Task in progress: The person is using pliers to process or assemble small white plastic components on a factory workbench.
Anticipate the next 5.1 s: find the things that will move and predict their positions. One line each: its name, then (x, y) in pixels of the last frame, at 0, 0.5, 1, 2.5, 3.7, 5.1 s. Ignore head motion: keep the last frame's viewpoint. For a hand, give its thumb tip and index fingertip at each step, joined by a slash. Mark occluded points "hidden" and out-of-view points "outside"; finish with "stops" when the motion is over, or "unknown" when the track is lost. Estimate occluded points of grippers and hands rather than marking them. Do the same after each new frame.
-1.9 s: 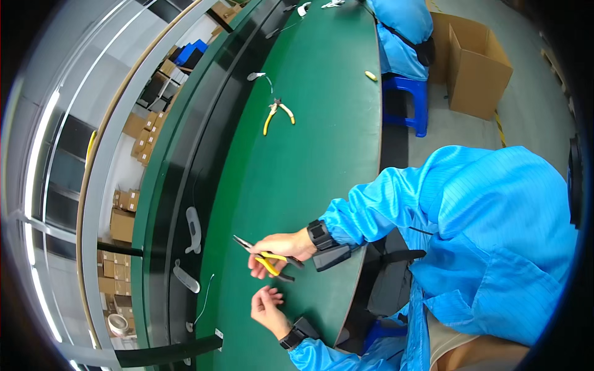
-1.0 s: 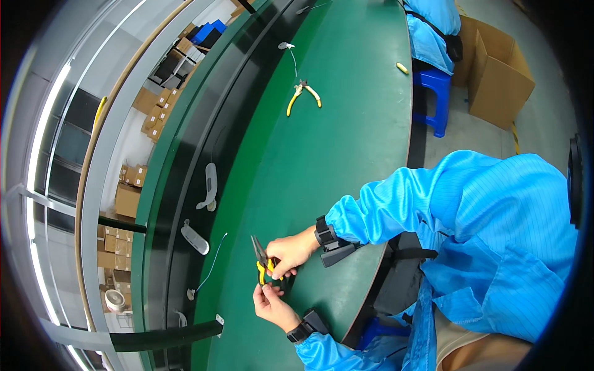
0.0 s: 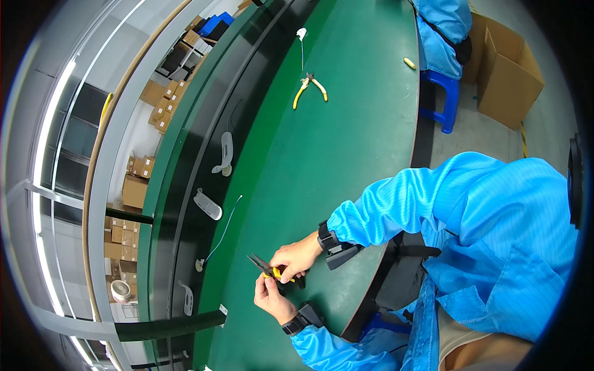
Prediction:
yellow and black needle-nose pliers: (267, 271) (263, 255) (267, 252) (258, 260) (221, 240) (277, 203)
curved white plastic shell: (187, 299) (187, 299) (187, 299) (187, 299) (187, 299) (218, 178)
left hand: (267, 278)/(266, 270) (249, 300)/(248, 289) (275, 285)/(271, 277) (250, 299)/(246, 291) (255, 294)/(250, 290) (219, 212)/(202, 207)
right hand: (284, 282)/(284, 277) (272, 270)/(275, 269) (276, 266)/(276, 264) (249, 253)/(257, 269) (221, 255)/(229, 240) (282, 210)/(281, 211)

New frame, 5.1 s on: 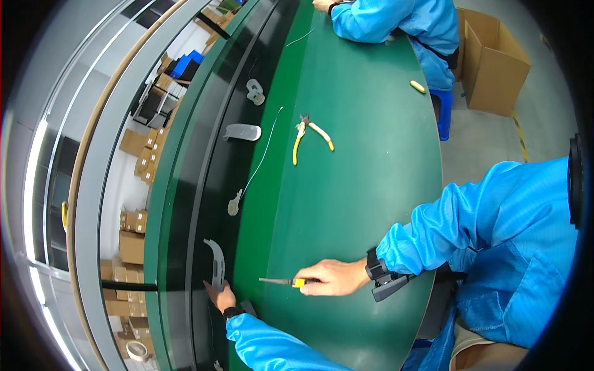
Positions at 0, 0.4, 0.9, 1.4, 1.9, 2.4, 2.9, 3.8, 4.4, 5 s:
yellow and black needle-nose pliers: (295, 282) (287, 285) (307, 317) (340, 326) (359, 326) (378, 364) (380, 360) (371, 358) (381, 355) (367, 360)
curved white plastic shell: (218, 264) (224, 274) (323, 344) (370, 362) outside outside outside outside outside outside
left hand: (224, 283)/(204, 280) (212, 290)/(219, 291) (268, 346)/(291, 354) outside/(314, 354) (412, 349)/(408, 332) (421, 331)/(417, 319) (421, 330)/(414, 318) (424, 332)/(412, 321) (425, 335)/(421, 322) (418, 334)/(413, 325)
right hand: (304, 290)/(300, 287) (293, 292)/(293, 293) (324, 337)/(317, 316) (357, 335)/(347, 327) (361, 336)/(362, 332) outside/(382, 367) outside/(381, 359) outside/(373, 359) (375, 368)/(381, 355) outside/(371, 361)

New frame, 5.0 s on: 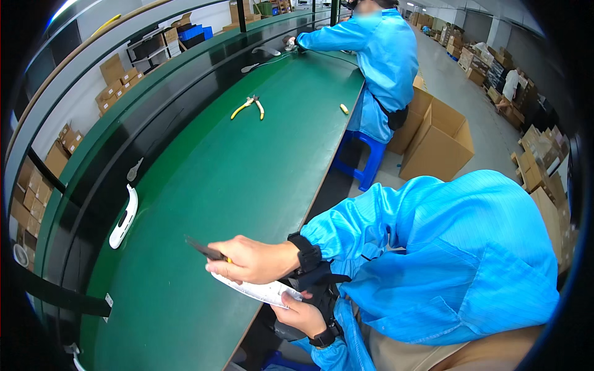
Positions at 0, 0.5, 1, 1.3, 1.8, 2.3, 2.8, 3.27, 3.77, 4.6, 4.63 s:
yellow and black needle-nose pliers: (221, 256) (235, 272) (234, 261) (234, 279) (236, 289) (247, 289) (235, 212) (232, 199) (211, 100) (240, 228) (238, 215)
curved white plastic shell: (259, 290) (251, 287) (248, 291) (243, 291) (232, 281) (243, 276) (256, 241) (250, 201) (116, 201) (149, 155) (149, 155)
curved white plastic shell: (126, 218) (126, 218) (126, 218) (126, 218) (126, 218) (126, 218) (126, 218) (126, 218) (196, 128) (201, 267) (209, 270)
left hand: (281, 293)/(278, 286) (279, 290)/(280, 285) (279, 290)/(287, 284) (278, 292)/(278, 281) (280, 291)/(281, 281) (281, 286)/(277, 280) (253, 299)/(240, 282) (247, 294)/(232, 261) (116, 221)/(117, 223) (195, 274)/(211, 255) (208, 279)/(221, 261)
right hand: (210, 269)/(224, 270) (224, 284)/(233, 280) (219, 274)/(236, 279) (221, 291)/(235, 290) (225, 298)/(236, 292) (239, 306)/(248, 302) (227, 234)/(226, 236) (222, 213)/(223, 221) (209, 110)/(213, 107) (235, 253)/(227, 240) (231, 237)/(229, 232)

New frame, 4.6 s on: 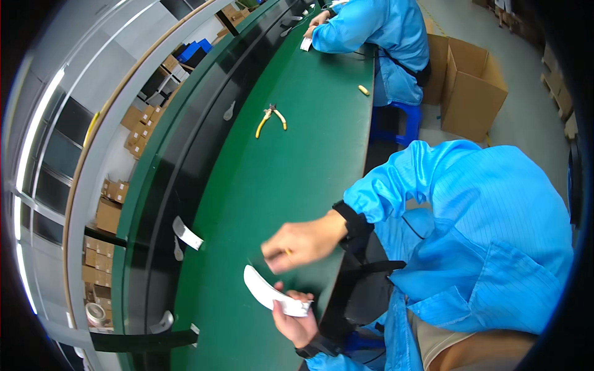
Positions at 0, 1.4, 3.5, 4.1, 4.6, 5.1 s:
yellow and black needle-nose pliers: (283, 252) (280, 286) (302, 287) (297, 292) (303, 306) (283, 248)
curved white plastic shell: (272, 296) (310, 327) (300, 322) (296, 320) (291, 318) (307, 305)
left hand: (273, 303)/(281, 283) (344, 297)/(355, 286) (338, 292)/(344, 284) (337, 290)/(339, 280) (339, 286)/(344, 278) (337, 298)/(330, 292)
right hand: (281, 275)/(279, 267) (272, 300)/(282, 296) (293, 307)/(305, 300) (285, 303)/(294, 299) (292, 317)/(302, 308) (280, 268)/(280, 258)

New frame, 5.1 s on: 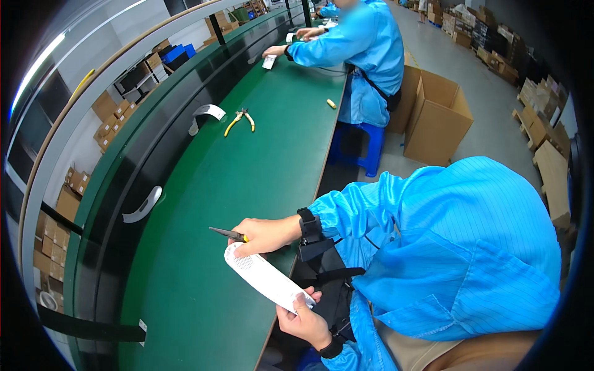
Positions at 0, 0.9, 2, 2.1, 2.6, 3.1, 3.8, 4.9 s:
yellow and black needle-nose pliers: (240, 237) (233, 217) (239, 212) (232, 224) (183, 145) (191, 162) (214, 206) (245, 296)
curved white plastic shell: (265, 278) (236, 229) (238, 212) (236, 232) (260, 290) (245, 298) (271, 290) (245, 296)
curved white plastic shell: (145, 207) (145, 207) (145, 207) (145, 207) (174, 155) (180, 147) (195, 209) (195, 209)
left hand: (295, 293)/(288, 288) (251, 287)/(239, 277) (251, 282)/(241, 264) (259, 293)/(245, 280) (287, 315)/(282, 307) (281, 319)/(277, 316) (299, 308)/(307, 300) (292, 300)/(292, 290)
right hand: (236, 257)/(237, 250) (224, 236)/(221, 242) (229, 228)/(223, 234) (221, 244)/(226, 243) (189, 154)/(191, 150) (196, 146)/(197, 135) (210, 216)/(220, 225) (238, 311)/(247, 303)

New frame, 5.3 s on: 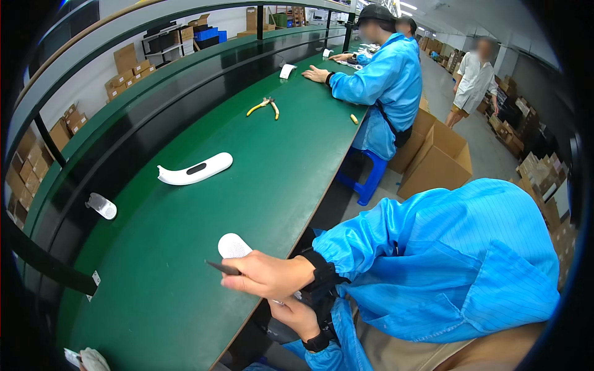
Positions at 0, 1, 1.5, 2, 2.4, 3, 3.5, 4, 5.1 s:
yellow and black needle-nose pliers: (236, 272) (224, 215) (173, 193) (188, 188) (206, 160) (218, 135) (196, 134) (197, 126) (245, 227)
curved white plastic shell: (249, 262) (290, 265) (171, 260) (117, 211) (127, 149) (163, 116) stops
curved white plastic shell: (196, 172) (196, 172) (196, 172) (196, 172) (196, 172) (191, 179) (166, 233) (173, 229) (289, 276)
curved white plastic shell: (102, 206) (102, 206) (102, 206) (102, 206) (102, 206) (102, 206) (102, 206) (200, 103) (233, 90)
left hand: (279, 290)/(277, 281) (284, 292)/(275, 285) (195, 309)/(190, 307) (124, 254)/(121, 249) (131, 206)/(114, 191) (189, 210)/(178, 199) (149, 249)/(163, 239) (171, 246)/(176, 244) (271, 303)/(285, 274)
right hand: (226, 283)/(233, 280) (213, 225)/(222, 241) (168, 180)/(157, 197) (183, 185)/(170, 198) (206, 149)/(188, 161) (221, 124)/(204, 130) (191, 147)/(196, 149) (196, 135)/(200, 134) (240, 235)/(246, 246)

